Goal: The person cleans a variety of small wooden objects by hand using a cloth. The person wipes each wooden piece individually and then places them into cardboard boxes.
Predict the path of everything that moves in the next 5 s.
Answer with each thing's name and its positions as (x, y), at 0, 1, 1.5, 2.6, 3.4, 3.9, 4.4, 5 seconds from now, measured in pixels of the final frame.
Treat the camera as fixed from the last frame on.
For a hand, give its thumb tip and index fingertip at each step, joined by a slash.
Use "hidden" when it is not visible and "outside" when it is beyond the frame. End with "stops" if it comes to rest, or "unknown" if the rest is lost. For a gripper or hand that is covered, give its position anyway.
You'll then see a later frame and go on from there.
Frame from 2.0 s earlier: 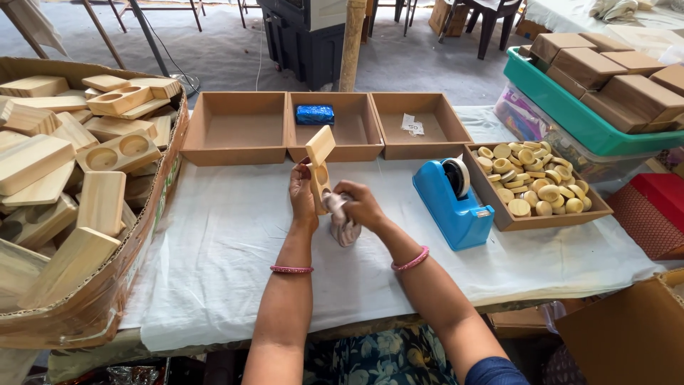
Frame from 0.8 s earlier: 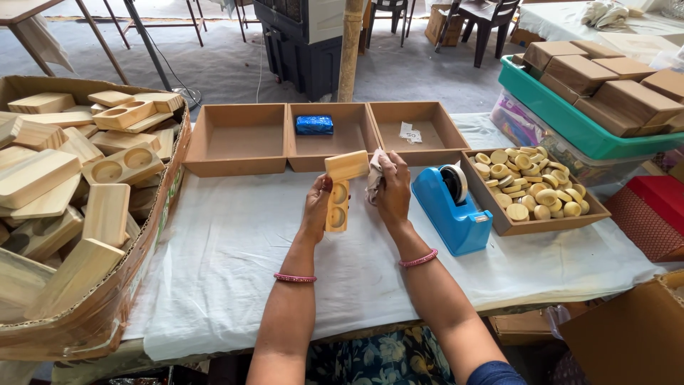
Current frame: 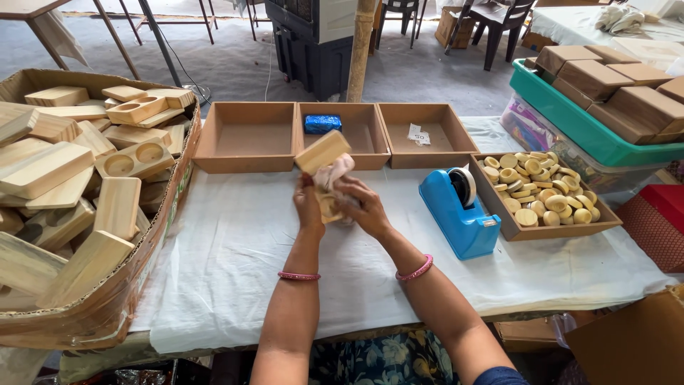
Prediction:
wooden two-well box with swivel lid: (326, 184) (353, 184) (323, 172) (335, 182) (330, 182) (345, 196) (345, 199) (316, 181)
pale pink cloth: (335, 179) (368, 185) (334, 167) (348, 202) (351, 193) (353, 179) (349, 181) (370, 186)
left hand: (308, 174)/(316, 169) (360, 199)/(349, 174) (317, 179)/(330, 172) (327, 174)/(324, 163) (314, 170)/(319, 159) (334, 176)/(347, 173) (333, 177)/(344, 173) (293, 171)/(310, 167)
right hand: (339, 204)/(336, 186) (377, 182)/(370, 170) (340, 202)/(335, 183) (349, 211)/(336, 184) (362, 190)/(362, 175) (355, 193)/(352, 169) (351, 190)/(347, 166) (366, 209)/(369, 178)

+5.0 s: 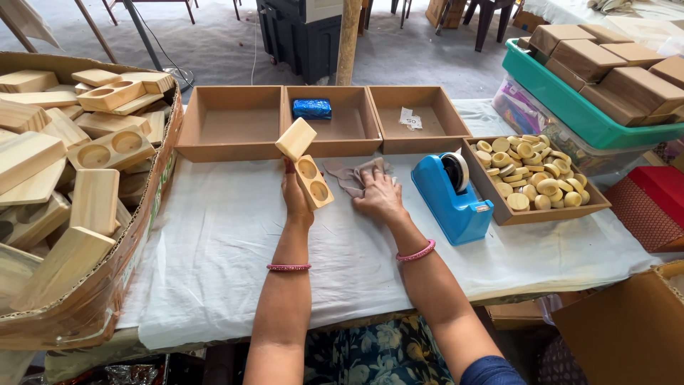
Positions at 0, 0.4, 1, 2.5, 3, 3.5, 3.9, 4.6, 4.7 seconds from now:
wooden two-well box with swivel lid: (308, 171) (329, 177) (339, 192) (312, 164) (305, 166) (309, 167) (294, 167) (342, 171) (347, 173)
pale pink cloth: (363, 174) (354, 172) (344, 161) (322, 207) (332, 184) (344, 189) (329, 198) (360, 176) (364, 180)
left hand: (284, 160)/(301, 156) (310, 160)/(325, 162) (332, 170)/(338, 160) (296, 162)/(302, 152) (284, 162)/(299, 154) (292, 159)/(300, 158) (283, 160)/(274, 168) (350, 190)/(329, 160) (350, 190)/(336, 161)
right hand: (360, 199)/(363, 167) (364, 171)/(362, 154) (348, 182)/(339, 158) (329, 206)/(321, 195) (345, 182)/(341, 165) (346, 190)/(340, 176) (327, 211)/(317, 191) (360, 180)/(354, 166) (362, 178)/(356, 163)

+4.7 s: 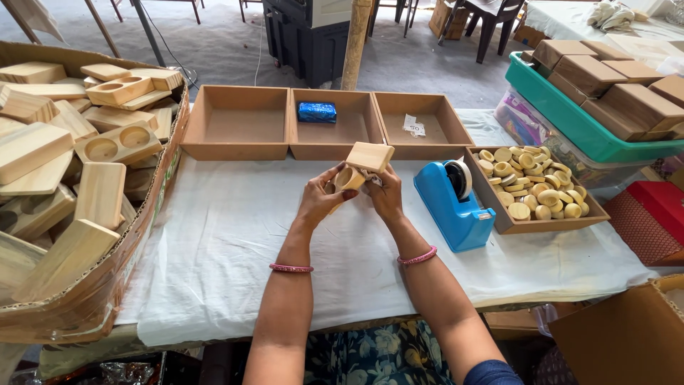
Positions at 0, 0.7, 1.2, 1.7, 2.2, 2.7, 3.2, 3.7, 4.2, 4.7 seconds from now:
wooden two-well box with swivel lid: (354, 174) (325, 162) (307, 156) (308, 164) (308, 164) (315, 162) (328, 167) (340, 179) (344, 181) (330, 171)
pale pink cloth: (371, 182) (338, 176) (326, 187) (330, 189) (321, 191) (331, 190) (343, 187) (363, 155) (375, 156) (350, 171)
left hand: (357, 192)/(344, 162) (306, 161)/(328, 161) (300, 160)/(315, 158) (297, 163)/(309, 155) (301, 168)/(320, 165) (305, 164)/(320, 160) (317, 163)/(324, 158) (329, 166)/(336, 156) (341, 171)/(343, 161) (318, 164)/(325, 159)
right hand: (369, 180)/(363, 165) (338, 198)/(330, 177) (333, 209)/(322, 194) (332, 206)/(326, 189) (329, 211)/(321, 188) (331, 204)/(329, 192) (343, 184)/(344, 167) (359, 182)/(353, 154) (366, 181)/(366, 146) (350, 190)/(344, 168)

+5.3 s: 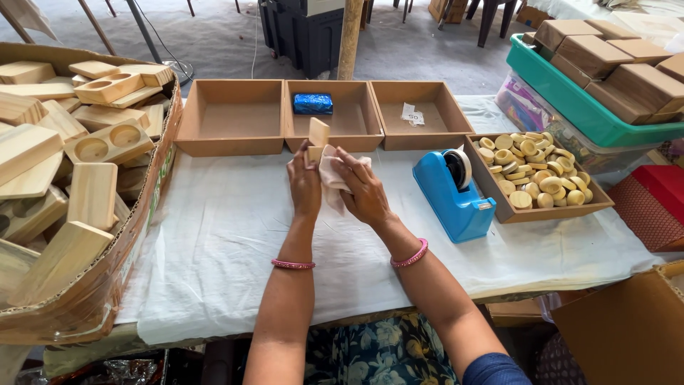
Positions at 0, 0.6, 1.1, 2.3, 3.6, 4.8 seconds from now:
wooden two-well box with swivel lid: (315, 153) (321, 159) (306, 154) (306, 157) (340, 174) (314, 158)
pale pink cloth: (336, 176) (343, 196) (337, 213) (342, 169) (376, 153) (354, 169)
left hand: (304, 162)/(303, 143) (307, 157)/(311, 145) (290, 155)/(294, 150) (282, 159)/(301, 146) (337, 167)/(345, 161) (285, 155)/(306, 148)
right hand: (343, 187)/(334, 159) (343, 191)/(339, 184) (339, 201)/(334, 187) (338, 195)/(333, 173) (369, 164)/(371, 139) (350, 181)/(350, 170)

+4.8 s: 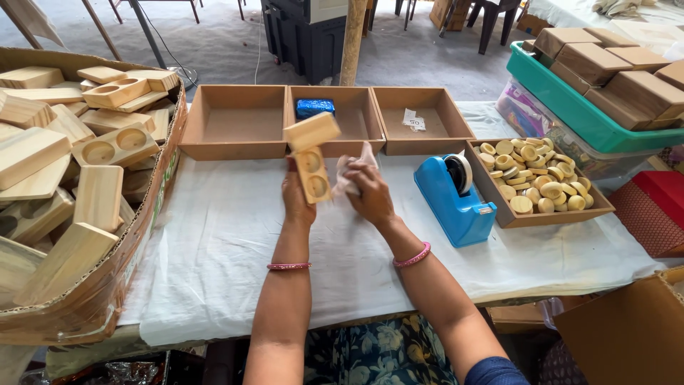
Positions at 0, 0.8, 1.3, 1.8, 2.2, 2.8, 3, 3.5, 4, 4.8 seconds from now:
wooden two-well box with swivel lid: (312, 163) (310, 164) (317, 168) (320, 172) (320, 171) (320, 172) (322, 174) (322, 172) (330, 170) (332, 179)
pale pink cloth: (352, 173) (358, 164) (407, 178) stops
small round wooden cup insert: hidden hidden hidden hidden hidden (558, 195) (558, 195) (552, 196) (446, 137) (330, 176)
small round wooden cup insert: hidden hidden hidden hidden (558, 185) (575, 188) hidden hidden hidden hidden
left hand: (283, 160)/(304, 153) (288, 161)/(304, 153) (297, 162)/(311, 155) (303, 164)/(313, 159) (301, 165)/(312, 159) (301, 165)/(312, 160) (304, 166)/(314, 160) (306, 165)/(317, 159) (308, 168)/(325, 162) (312, 166)/(329, 162)
right hand: (348, 186)/(348, 174) (352, 187)/(345, 177) (493, 142)/(501, 135) (533, 179)/(551, 173) (535, 189)/(562, 183) (557, 196)/(562, 183) (562, 198)/(558, 183) (546, 194)/(557, 190) (445, 147)/(449, 139) (347, 189)/(345, 183)

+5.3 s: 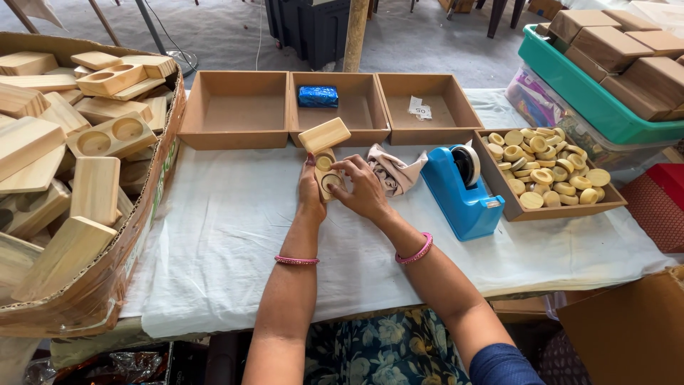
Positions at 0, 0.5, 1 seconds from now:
wooden two-well box with swivel lid: (327, 166) (346, 181) (323, 170)
small round wooden cup insert: (324, 163) (347, 176) hidden
small round wooden cup insert: (331, 183) (342, 198) hidden
left hand: (308, 155)/(320, 152) (328, 155)/(355, 167) (314, 155)/(312, 151)
right hand: (331, 187)/(333, 165) (381, 142)/(389, 128) (335, 171)/(340, 157)

